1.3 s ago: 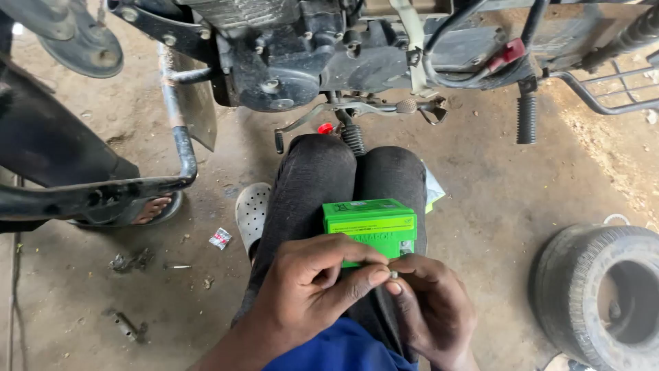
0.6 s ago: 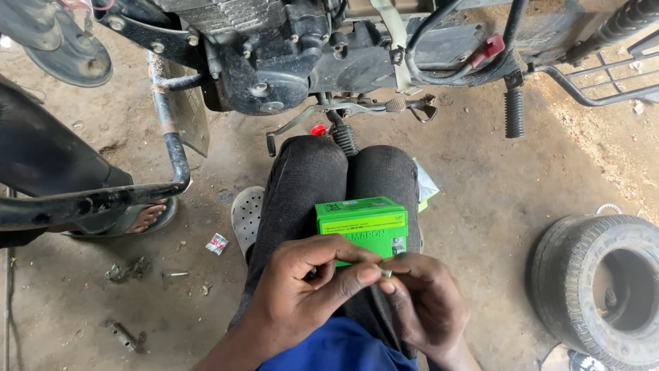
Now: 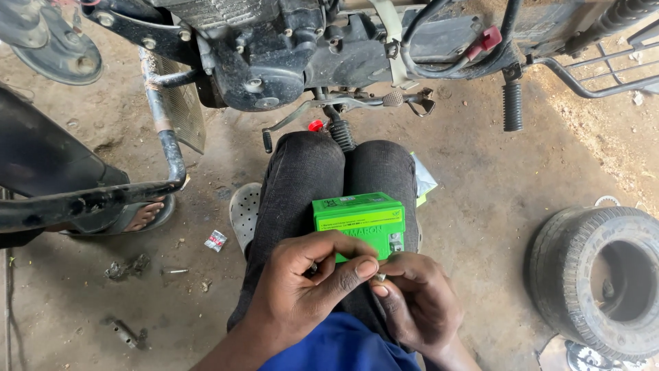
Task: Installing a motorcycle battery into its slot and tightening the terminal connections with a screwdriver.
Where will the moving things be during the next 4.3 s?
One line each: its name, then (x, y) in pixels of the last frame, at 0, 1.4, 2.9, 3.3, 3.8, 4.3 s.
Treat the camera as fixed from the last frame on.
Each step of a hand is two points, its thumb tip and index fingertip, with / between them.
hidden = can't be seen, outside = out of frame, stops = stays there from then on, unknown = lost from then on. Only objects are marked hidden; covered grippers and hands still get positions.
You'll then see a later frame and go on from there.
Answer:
small silver terminal bolt: (380, 277) (430, 204) (386, 234) (335, 277) (365, 289) (369, 260)
left hand: (370, 270)/(369, 261) (317, 263)/(317, 250) (301, 249)/(302, 242) (324, 257)/(353, 269) (369, 257)/(394, 243) (382, 220)/(410, 230)
right hand: (380, 283)/(390, 266) (427, 211)/(433, 206) (391, 239)/(403, 228) (383, 290)/(381, 267) (429, 281)/(425, 248) (420, 250)/(421, 202)

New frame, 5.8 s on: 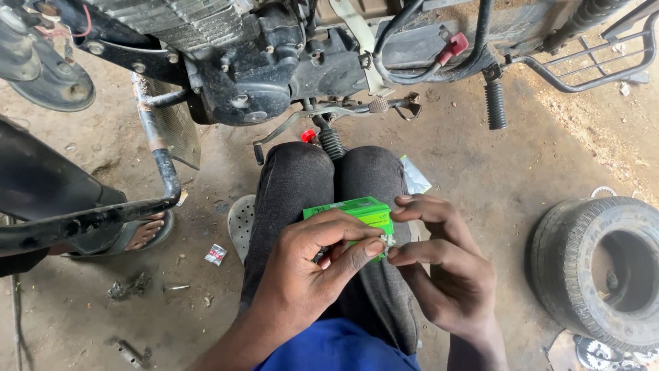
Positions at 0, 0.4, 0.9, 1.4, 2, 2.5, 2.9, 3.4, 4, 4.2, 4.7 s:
small silver terminal bolt: (388, 242) (389, 240) (391, 248) (392, 257) (395, 245) (400, 245) (402, 247) (396, 245) hidden hidden hidden
left hand: (379, 248)/(376, 236) (379, 248)/(380, 234) (382, 254)/(379, 241) (387, 257)/(376, 249) (391, 251)/(388, 235) (390, 249)/(388, 231) (390, 250)/(390, 230) (392, 250)/(387, 231) (386, 244)/(368, 245) (388, 243)/(375, 248) (387, 245)/(376, 248)
right hand: (387, 263)/(394, 260) (392, 258)/(398, 237) (394, 258)/(398, 245) (400, 266)/(403, 258) (402, 253)/(398, 247) (400, 264)/(408, 237) (409, 256)/(406, 237) (399, 258)/(406, 243) (385, 268)/(395, 253) (390, 263)/(398, 249) (393, 266)/(399, 255)

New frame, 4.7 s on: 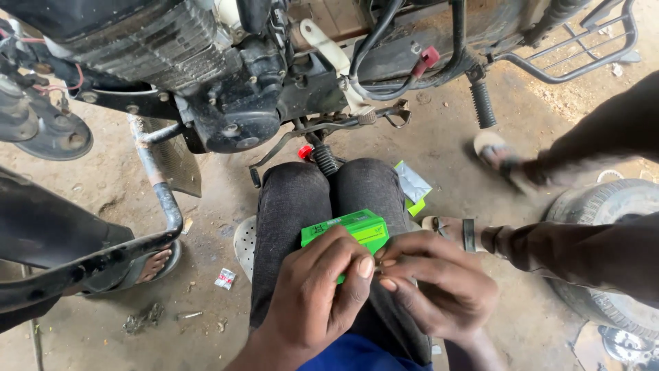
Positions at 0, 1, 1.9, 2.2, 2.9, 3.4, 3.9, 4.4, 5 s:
green motorcycle battery: (347, 232) (347, 232) (347, 232) (347, 232) (333, 251) (304, 243) stops
small silver terminal bolt: hidden hidden hidden hidden hidden hidden (318, 259) (303, 264) hidden
small silver terminal bolt: hidden hidden (368, 287) (340, 244) (267, 233) (308, 233) (302, 232) (299, 232) (279, 230)
small square terminal nut: hidden hidden hidden hidden hidden hidden hidden (315, 259) (387, 250)
left hand: (371, 260)/(363, 263) (339, 266)/(337, 264) (356, 261)/(356, 263) (328, 234)/(346, 243) (254, 236)/(270, 236) (287, 235)/(314, 232) (285, 229)/(316, 236) (281, 231)/(314, 230) (268, 237)/(279, 226)
right hand: (383, 279)/(388, 267) (391, 310)/(393, 299) (390, 309)/(393, 295) (360, 304)/(353, 297) (359, 290)/(369, 208) (329, 274)/(325, 254) (344, 270)/(332, 248) (383, 239)/(379, 230) (395, 260)/(389, 254)

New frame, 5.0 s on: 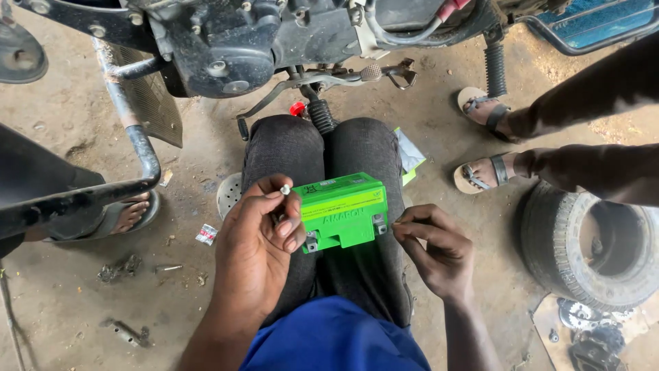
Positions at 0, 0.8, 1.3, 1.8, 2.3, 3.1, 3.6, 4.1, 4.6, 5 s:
green motorcycle battery: (341, 212) (341, 212) (341, 212) (333, 229) (349, 235) outside outside outside outside outside
small silver terminal bolt: (285, 190) (266, 181) (264, 184) (248, 188) hidden hidden hidden hidden hidden hidden
small square terminal nut: (394, 226) (378, 223) hidden hidden hidden hidden hidden hidden hidden hidden
pale metal battery strap: (362, 31) (362, 31) (362, 31) (362, 31) (362, 31) outside outside outside outside outside
grey battery cable with red cap: (396, 39) (396, 39) (396, 39) (396, 39) (396, 39) (481, 7) (483, 12) (487, 22) (437, 48) (437, 48)
left hand: (272, 197)/(286, 185) (254, 188)/(266, 179) (252, 191)/(263, 180) (236, 183)/(251, 186) (242, 136)/(262, 149) outside/(443, 30) (456, 1)/(442, 58) (461, 16)/(456, 47) outside outside
right hand: (400, 237)/(397, 230) (388, 227)/(387, 225) (374, 242)/(389, 236) (290, 256)/(408, 228) (301, 245)/(392, 229) (388, 62)/(449, 49) (415, 28)/(408, 51) (391, 35)/(367, 21) outside outside

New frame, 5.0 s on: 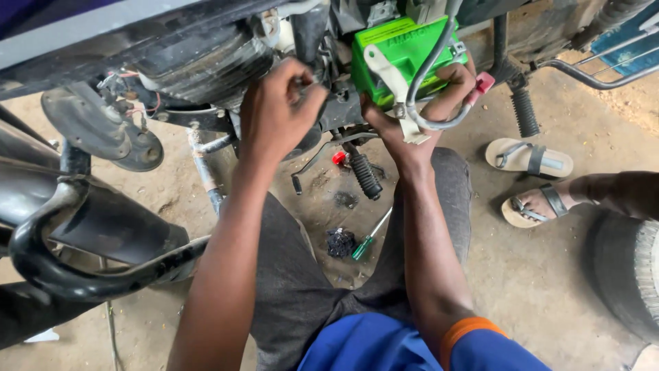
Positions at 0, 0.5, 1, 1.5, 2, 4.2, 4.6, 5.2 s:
green motorcycle battery: (410, 58) (410, 51) (409, 53) (402, 55) (416, 73) (406, 69) (404, 67) (396, 73)
left hand: (318, 85)/(308, 88) (351, 40)/(329, 77) (344, 27)/(345, 2) (335, 30)/(347, 11) (337, 29)/(346, 16) unknown
right hand: (371, 93)/(444, 73) (367, 92)/(442, 66) (367, 93)/(451, 59) (368, 96)/(447, 59) (377, 115)/(448, 86) (369, 87)/(418, 56) (363, 84)/(444, 75) (374, 93)/(362, 90)

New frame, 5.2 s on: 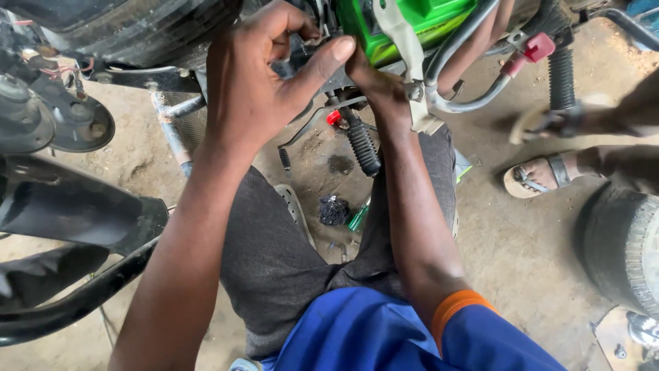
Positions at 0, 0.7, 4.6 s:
green motorcycle battery: (410, 23) (386, 37) hidden
left hand: (342, 47)/(310, 43) (352, 55)/(320, 44) outside/(301, 6)
right hand: (381, 48)/(366, 44) (342, 61)/(387, 33) (376, 10)/outside

